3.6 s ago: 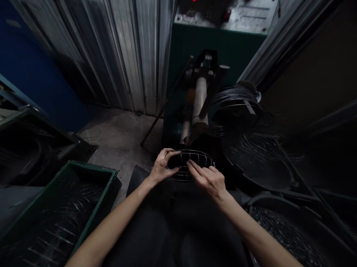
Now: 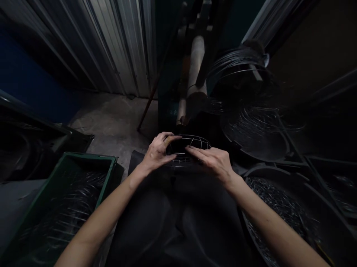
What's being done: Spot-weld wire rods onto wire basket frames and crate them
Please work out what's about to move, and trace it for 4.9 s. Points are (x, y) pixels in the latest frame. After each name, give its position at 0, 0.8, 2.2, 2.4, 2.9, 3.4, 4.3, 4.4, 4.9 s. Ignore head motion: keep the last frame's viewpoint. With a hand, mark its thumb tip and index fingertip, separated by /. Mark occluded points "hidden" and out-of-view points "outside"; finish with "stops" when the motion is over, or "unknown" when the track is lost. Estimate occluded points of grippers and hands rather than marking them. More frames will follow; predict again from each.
oval wire basket frame: (186, 151) (185, 142) (185, 141) (184, 139) (182, 136) (183, 135) (184, 133) (185, 136) (194, 152)
short wire rod: (187, 147) (185, 138) (183, 136) (182, 133) (182, 131) (183, 130) hidden hidden hidden
left hand: (176, 153)/(180, 138) (173, 146)/(177, 131) (174, 144)/(176, 128) (173, 142)/(175, 127) (172, 139)/(174, 125) (172, 139)/(174, 125) (173, 141)/(163, 119) unknown
right hand: (193, 155)/(186, 148) (191, 145)/(185, 143) (191, 142)/(182, 140) (190, 139)/(182, 138) (186, 138)/(182, 137) (186, 138)/(182, 136) (270, 182)/(268, 178) (292, 198)/(289, 198) (280, 194)/(276, 198)

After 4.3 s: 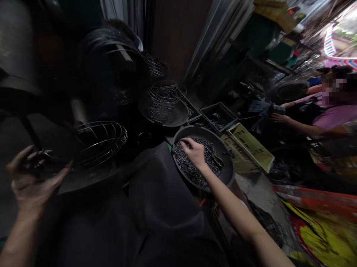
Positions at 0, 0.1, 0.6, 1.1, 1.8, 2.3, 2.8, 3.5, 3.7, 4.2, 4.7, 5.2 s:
oval wire basket frame: (86, 147) (91, 149) (110, 160) (113, 161) (89, 165) (85, 158) (83, 155) (83, 152) (93, 162) (101, 159) (96, 162) (85, 167)
short wire rod: hidden hidden hidden (136, 158) (82, 159) (79, 153) (78, 147) hidden hidden hidden hidden hidden
short wire rod: hidden hidden hidden hidden hidden hidden hidden hidden hidden (181, 154) (108, 163) (79, 172)
right hand: (180, 144)/(179, 141) (196, 144)/(195, 145) (193, 145)/(193, 149) (138, 156)/(135, 156) (99, 160)/(84, 165) (95, 157)/(81, 161) (93, 154)/(80, 158) unknown

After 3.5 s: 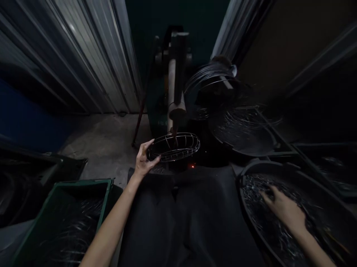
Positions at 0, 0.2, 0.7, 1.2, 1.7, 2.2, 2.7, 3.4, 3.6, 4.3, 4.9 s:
oval wire basket frame: (173, 148) (177, 157) (183, 158) (182, 159) (177, 160) (177, 159) (178, 153) (175, 147) (176, 148) (180, 155) (182, 158)
short wire rod: hidden hidden (265, 193) (192, 165) (177, 163) (178, 152) (175, 146) (173, 141) (174, 140) hidden hidden
left hand: (160, 155)/(154, 140) (165, 163)/(160, 147) (173, 161)/(169, 147) (173, 163)/(175, 149) (169, 164)/(170, 149) (168, 164)/(170, 149) (168, 158)/(168, 144) (168, 151)/(168, 137) (165, 153)/(163, 136) (166, 163)/(157, 143) (168, 164)/(165, 147)

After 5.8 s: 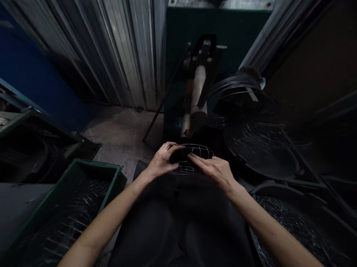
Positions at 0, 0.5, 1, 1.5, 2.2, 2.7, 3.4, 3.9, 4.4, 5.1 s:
oval wire basket frame: (190, 159) (190, 158) (189, 151) (188, 148) (187, 149) (191, 161) (198, 164) (196, 164) (193, 156) (191, 152)
short wire rod: (189, 154) (187, 151) (187, 146) (187, 142) hidden hidden hidden hidden hidden hidden
short wire rod: hidden hidden hidden hidden hidden hidden (214, 179) (194, 156) (190, 148) (189, 145)
left hand: (177, 162)/(185, 148) (177, 160)/(184, 145) (175, 155)/(182, 141) (175, 150)/(183, 137) (169, 152)/(166, 132) (174, 165)/(171, 143) (184, 165)/(191, 151) (182, 165)/(188, 151) (178, 158)/(182, 144) (178, 154)/(181, 140)
right hand: (198, 162)/(188, 156) (198, 159)/(187, 157) (193, 154)/(185, 153) (192, 150)/(183, 148) (247, 183)/(247, 178) (276, 247)/(270, 251) (216, 185)/(215, 178) (202, 166)/(191, 161) (198, 159)/(187, 155) (196, 156)/(184, 151)

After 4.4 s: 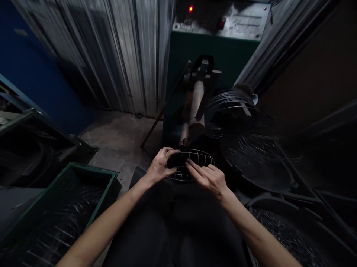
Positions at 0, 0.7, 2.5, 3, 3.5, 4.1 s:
short wire rod: hidden hidden hidden hidden (214, 220) (189, 166)
right hand: (195, 169)/(185, 164) (194, 165)/(182, 160) (259, 246)/(260, 252) (277, 245)/(268, 236) (224, 224)/(215, 219) (196, 174)/(186, 166)

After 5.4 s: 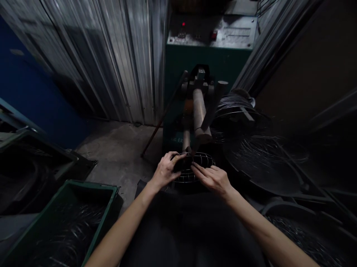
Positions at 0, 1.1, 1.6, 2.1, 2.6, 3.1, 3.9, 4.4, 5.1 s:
oval wire basket frame: (193, 168) (188, 177) (196, 181) (198, 180) (196, 178) (198, 184) (196, 177) (194, 171) (190, 166)
short wire rod: hidden hidden (264, 250) (248, 256) (249, 265) (212, 200) (192, 171) (192, 164) (191, 161)
left hand: (177, 171)/(184, 155) (170, 183)/(163, 165) (178, 186)/(173, 167) (184, 185)/(187, 170) (184, 185)/(186, 169) (182, 187)/(191, 172) (180, 178)/(185, 163) (178, 174)/(184, 159) (176, 168)/(175, 150)

